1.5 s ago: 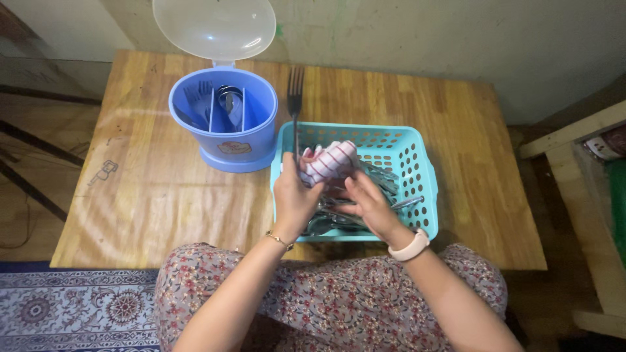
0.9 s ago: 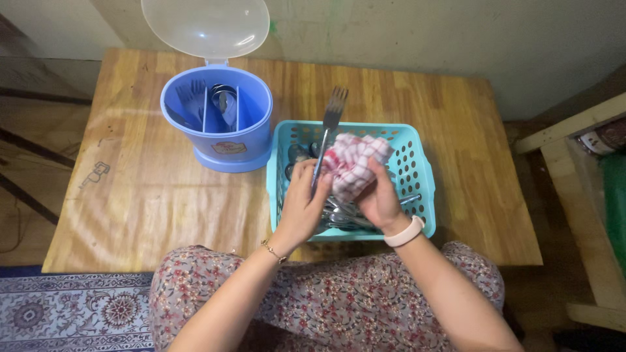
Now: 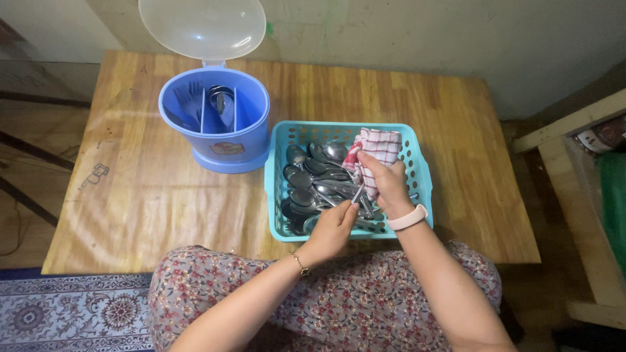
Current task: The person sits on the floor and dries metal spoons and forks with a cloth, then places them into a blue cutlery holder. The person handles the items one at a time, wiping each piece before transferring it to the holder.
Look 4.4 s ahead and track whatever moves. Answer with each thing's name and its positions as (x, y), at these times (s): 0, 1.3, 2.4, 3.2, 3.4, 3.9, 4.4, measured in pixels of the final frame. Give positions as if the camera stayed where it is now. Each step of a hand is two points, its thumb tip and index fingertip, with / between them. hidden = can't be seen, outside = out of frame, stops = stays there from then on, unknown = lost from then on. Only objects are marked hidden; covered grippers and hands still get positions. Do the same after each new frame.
red and white checked cloth: (375, 156) (355, 165) (390, 138) (351, 170) (355, 173) (339, 192) (334, 195)
metal fork: (362, 188) (344, 163) (366, 183) (353, 167) (355, 171) (330, 198) (328, 199)
left hand: (356, 205)/(352, 216) (336, 194)/(337, 202) (353, 209)/(346, 223) (342, 197)/(342, 199) (349, 203)/(345, 212) (322, 174)/(319, 171) (322, 168)/(319, 169)
right hand: (361, 154)/(361, 146) (375, 157)/(351, 153) (382, 138)/(390, 124) (361, 167)/(342, 158) (356, 172)/(351, 159) (332, 196)/(327, 180) (327, 200)/(322, 188)

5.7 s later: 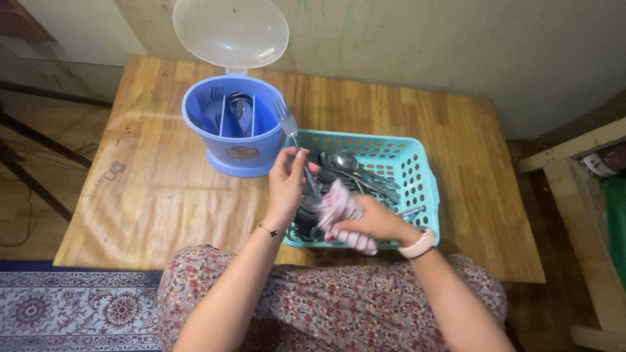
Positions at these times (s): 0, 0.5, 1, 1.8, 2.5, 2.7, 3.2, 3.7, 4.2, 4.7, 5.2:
red and white checked cloth: (342, 215) (358, 184) (384, 167) (398, 160) (287, 24) (230, 54) (234, 59) (340, 116) (393, 162) (372, 180) (367, 174)
metal fork: (299, 152) (350, 186) (362, 195) (366, 190) (233, 70) (219, 115) hidden hidden hidden hidden hidden
left hand: (302, 154)/(307, 154) (344, 196)/(348, 185) (361, 212)/(355, 215) (341, 177)/(338, 164) (186, 120)/(181, 103) (180, 117)/(175, 101) (194, 119)/(184, 100) (296, 150)/(288, 129) (346, 180)/(344, 163) (347, 190)/(342, 173) (345, 191)/(342, 181)
right hand: (340, 227)/(334, 217) (349, 191)/(347, 178) (372, 171)/(372, 156) (383, 165)/(387, 151) (263, 29)/(270, 13) (210, 63)/(223, 44) (215, 68)/(230, 46) (326, 128)/(335, 112) (383, 162)/(391, 151) (363, 184)/(372, 174) (365, 186)/(376, 172)

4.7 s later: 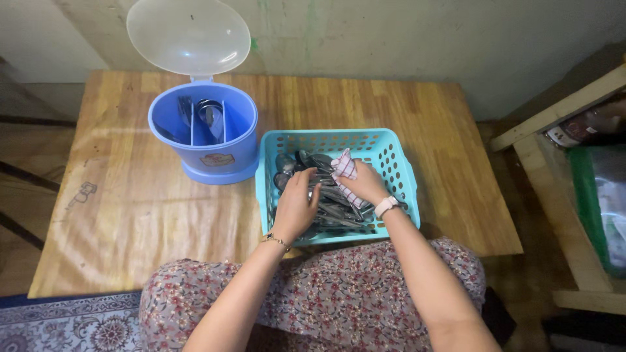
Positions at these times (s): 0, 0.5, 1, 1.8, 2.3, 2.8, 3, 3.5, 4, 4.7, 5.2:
red and white checked cloth: (346, 174) (339, 169) (332, 182) (331, 189) (344, 163) (334, 167) (342, 162) (340, 168) (329, 178) (350, 160) (340, 178)
metal spoon: hidden hidden (318, 170) (292, 173) (332, 190) (328, 191) (330, 187) (329, 191) (320, 191) (329, 189) (327, 183)
left hand: (318, 186)/(313, 170) (318, 188)/(314, 178) (312, 176)/(317, 172) (289, 164)/(295, 167) (330, 192)/(335, 195) (326, 192)/(330, 196) (329, 193)/(333, 197) (328, 195)/(332, 199) (322, 192)/(325, 193) (329, 191)/(334, 198) (324, 185)/(322, 194)
right hand: (337, 178)/(346, 168) (338, 180)/(348, 166) (321, 187)/(328, 170) (323, 200)/(327, 187) (339, 175)/(353, 152) (338, 180)/(339, 160) (348, 174)/(348, 155) (349, 179)/(342, 159) (335, 190)/(334, 170) (366, 146)/(347, 141) (336, 183)/(328, 174)

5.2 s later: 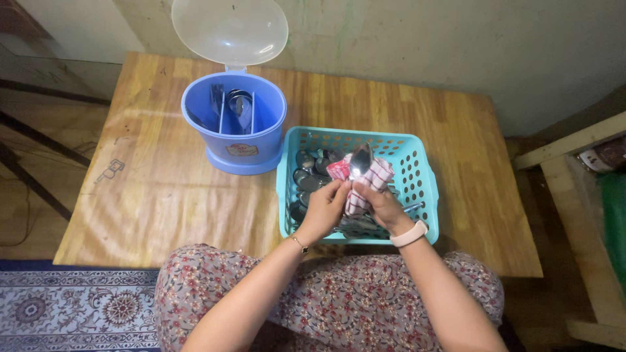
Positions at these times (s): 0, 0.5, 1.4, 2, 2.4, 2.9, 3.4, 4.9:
red and white checked cloth: (364, 180) (397, 168) (377, 169) (386, 165) (399, 155) (349, 184) (373, 167) (363, 174)
metal spoon: (350, 184) (370, 195) (365, 191) (369, 195) (372, 198) (348, 188) (360, 198) (359, 205)
left hand: (348, 186)/(345, 195) (365, 209)/(363, 218) (361, 203)/(362, 210) (364, 209)/(362, 225) (363, 219)/(362, 228) (345, 206)/(347, 219) (356, 210)/(355, 229) (363, 221)/(364, 238)
right hand: (359, 185)/(352, 175) (390, 163)/(392, 148) (369, 171)/(366, 163) (378, 170)/(378, 160) (388, 156)/(386, 149) (346, 187)/(341, 181) (364, 168)/(362, 163) (356, 173)/(351, 168)

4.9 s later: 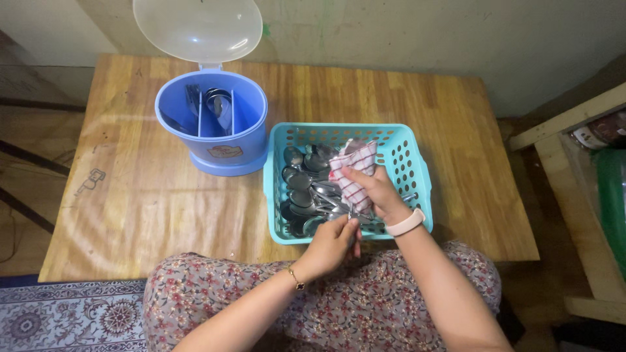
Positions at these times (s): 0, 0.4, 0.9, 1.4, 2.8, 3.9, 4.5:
red and white checked cloth: (353, 171) (370, 159) (345, 179) (360, 168) (365, 168) (402, 146) (382, 164)
metal spoon: (351, 203) (359, 200) (345, 215) (352, 215) (353, 208) (369, 200) (362, 202)
left hand: (355, 220)/(358, 237) (361, 224)/(364, 240) (346, 212)/(349, 219) (355, 219)/(357, 229) (356, 217)/(354, 230) (363, 220)/(363, 230) (359, 222)/(356, 230)
right hand: (346, 171)/(341, 165) (359, 159)/(358, 151) (338, 186)/(336, 181) (351, 173)/(355, 162) (354, 174)/(353, 165) (392, 141)/(391, 138) (377, 155)/(372, 147)

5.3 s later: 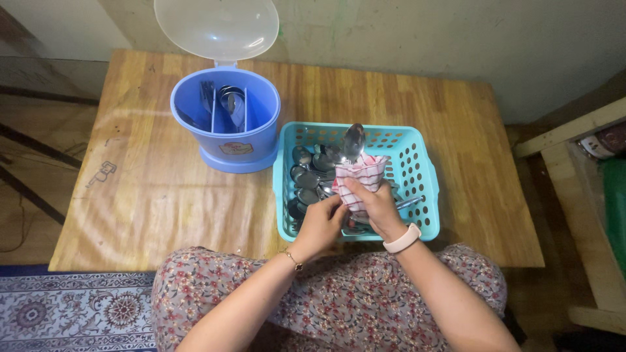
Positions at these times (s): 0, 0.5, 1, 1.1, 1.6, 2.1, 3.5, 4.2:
red and white checked cloth: (359, 179) (355, 184) (338, 197) (332, 200) (344, 201) (326, 233) (350, 173) (353, 177)
metal spoon: (348, 176) (344, 179) (327, 190) (322, 182) (327, 167) (296, 154) (341, 195) (342, 198)
left hand: (347, 204)/(351, 205) (328, 187)/(328, 178) (324, 173)/(326, 169) (318, 168)/(321, 168) (328, 175)/(337, 179) (296, 152)/(306, 157) (344, 205)/(339, 210) (345, 204)/(339, 210)
right hand: (350, 183)/(348, 175) (344, 190)/(342, 180) (327, 207)/(326, 194) (324, 210)/(325, 193) (332, 209)/(331, 184) (327, 248)/(320, 228) (353, 180)/(360, 169) (352, 192)/(361, 171)

